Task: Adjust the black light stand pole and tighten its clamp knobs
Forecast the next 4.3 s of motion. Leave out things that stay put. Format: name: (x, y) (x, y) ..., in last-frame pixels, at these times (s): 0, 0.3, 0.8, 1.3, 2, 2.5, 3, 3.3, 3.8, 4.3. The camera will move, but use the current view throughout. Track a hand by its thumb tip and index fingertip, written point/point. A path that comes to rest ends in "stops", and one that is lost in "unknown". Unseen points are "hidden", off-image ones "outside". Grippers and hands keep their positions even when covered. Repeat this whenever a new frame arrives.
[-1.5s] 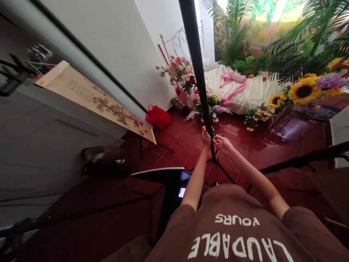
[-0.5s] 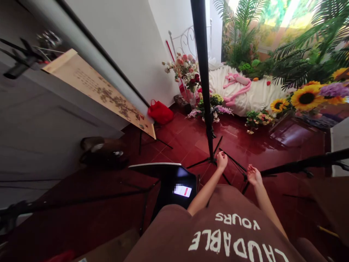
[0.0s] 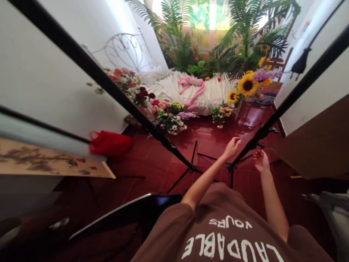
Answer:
black light stand pole: (264, 130) (263, 131) (262, 131) (263, 130) (271, 120) (277, 114) (276, 114) (278, 113) (282, 108) (281, 108)
left hand: (240, 141)/(241, 140) (260, 142)/(259, 140) stops
right hand: (261, 151)/(259, 151) (262, 144)/(266, 150) (263, 144)/(270, 147) (262, 142)/(267, 139) (259, 121)/(260, 127) (264, 131)/(269, 125) (262, 147)/(263, 141) (260, 134)/(259, 131) (270, 135)/(266, 131) (265, 150)/(264, 142)

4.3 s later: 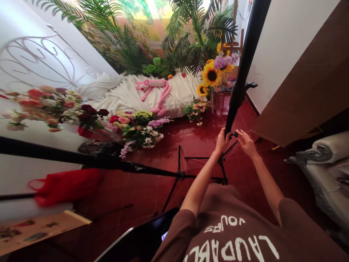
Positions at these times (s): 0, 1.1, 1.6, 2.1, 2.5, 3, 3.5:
black light stand pole: (101, 162) (101, 162) (101, 162) (96, 160) (91, 159) (87, 159) (35, 152)
black light stand pole: (238, 94) (237, 102) stops
left hand: (230, 132)/(229, 130) (201, 156)/(202, 156) (120, 180)/(125, 176) unknown
right hand: (237, 139)/(235, 131) (224, 151)/(221, 150) (202, 158)/(198, 159) (141, 166)/(148, 172) (129, 176)/(142, 170) (118, 178)/(116, 165) (133, 179)/(133, 169)

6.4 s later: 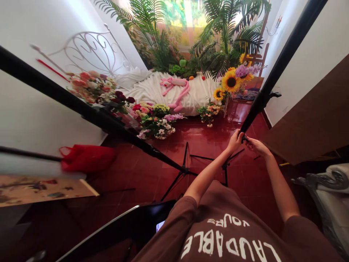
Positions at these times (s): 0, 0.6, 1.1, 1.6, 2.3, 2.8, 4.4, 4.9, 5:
black light stand pole: (261, 100) (261, 101) (262, 101) (262, 101) (249, 125) (248, 125) stops
right hand: (247, 138)/(246, 142) (253, 138)/(251, 133) (247, 139)/(251, 131) (252, 108)/(260, 94) (240, 128)/(243, 121) (247, 141)/(250, 130) (248, 134)/(247, 143) (246, 138)/(253, 143) (247, 138)/(253, 143)

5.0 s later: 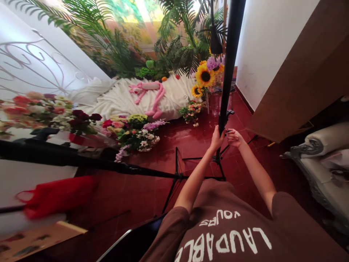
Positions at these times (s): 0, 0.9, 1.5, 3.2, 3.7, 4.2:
black light stand pole: (41, 153) (41, 153) (49, 151) (34, 152) (82, 161) (84, 166)
black light stand pole: (223, 117) (216, 137) stops
left hand: (226, 129)/(223, 127) (113, 187)/(121, 184) (105, 171)/(121, 163) (105, 172)/(120, 166) (100, 173)/(116, 162) (107, 170)/(120, 164)
right hand: (228, 130)/(235, 134) (213, 144)/(214, 146) (142, 166)/(141, 174) (25, 168)/(0, 140) (86, 173)/(80, 155) (112, 180)/(112, 160)

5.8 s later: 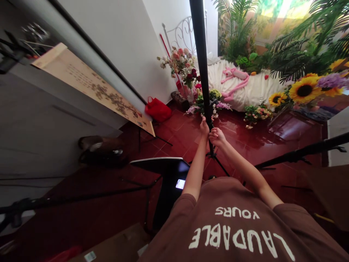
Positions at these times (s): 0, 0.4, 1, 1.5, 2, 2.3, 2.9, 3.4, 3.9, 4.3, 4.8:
black light stand pole: (292, 156) (292, 156) (292, 156) (331, 146) (333, 146) (334, 146) outside outside outside outside (333, 140)
left hand: (204, 116)/(212, 119) (209, 133)/(209, 131) (263, 146)/(263, 146) (305, 152)/(303, 153) (305, 153)/(302, 154) (305, 153)/(302, 154) (337, 139)/(334, 143) (345, 138)/(342, 143) (342, 139)/(340, 144) (292, 160)/(293, 153) (233, 141)/(235, 144)
right hand: (212, 130)/(216, 131) (231, 134)/(229, 136) (299, 167)/(298, 165) (311, 158)/(313, 169) (308, 161)/(302, 163) (307, 162)/(303, 158) (307, 166)/(311, 159) (311, 156)/(306, 167) (307, 161)/(314, 169) (303, 163)/(306, 164) (263, 156)/(264, 157)

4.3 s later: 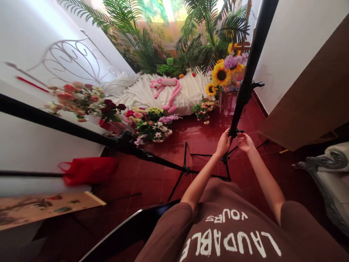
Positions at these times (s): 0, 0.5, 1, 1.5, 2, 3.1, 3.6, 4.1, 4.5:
black light stand pole: (119, 145) (119, 145) (119, 145) (118, 140) (117, 139) (104, 125) (108, 126) (115, 122) (113, 126)
black light stand pole: (245, 92) (227, 115) stops
left hand: (232, 137)/(230, 130) (179, 154)/(185, 154) (129, 158)/(136, 153) (132, 156)/(141, 150) unknown
right hand: (240, 134)/(241, 133) (214, 148)/(215, 148) (174, 159)/(173, 160) (145, 155)/(154, 159) (150, 161)/(151, 160) (149, 154)/(145, 164) (146, 160)/(152, 160) (169, 160)/(171, 159) (203, 154)/(204, 153)

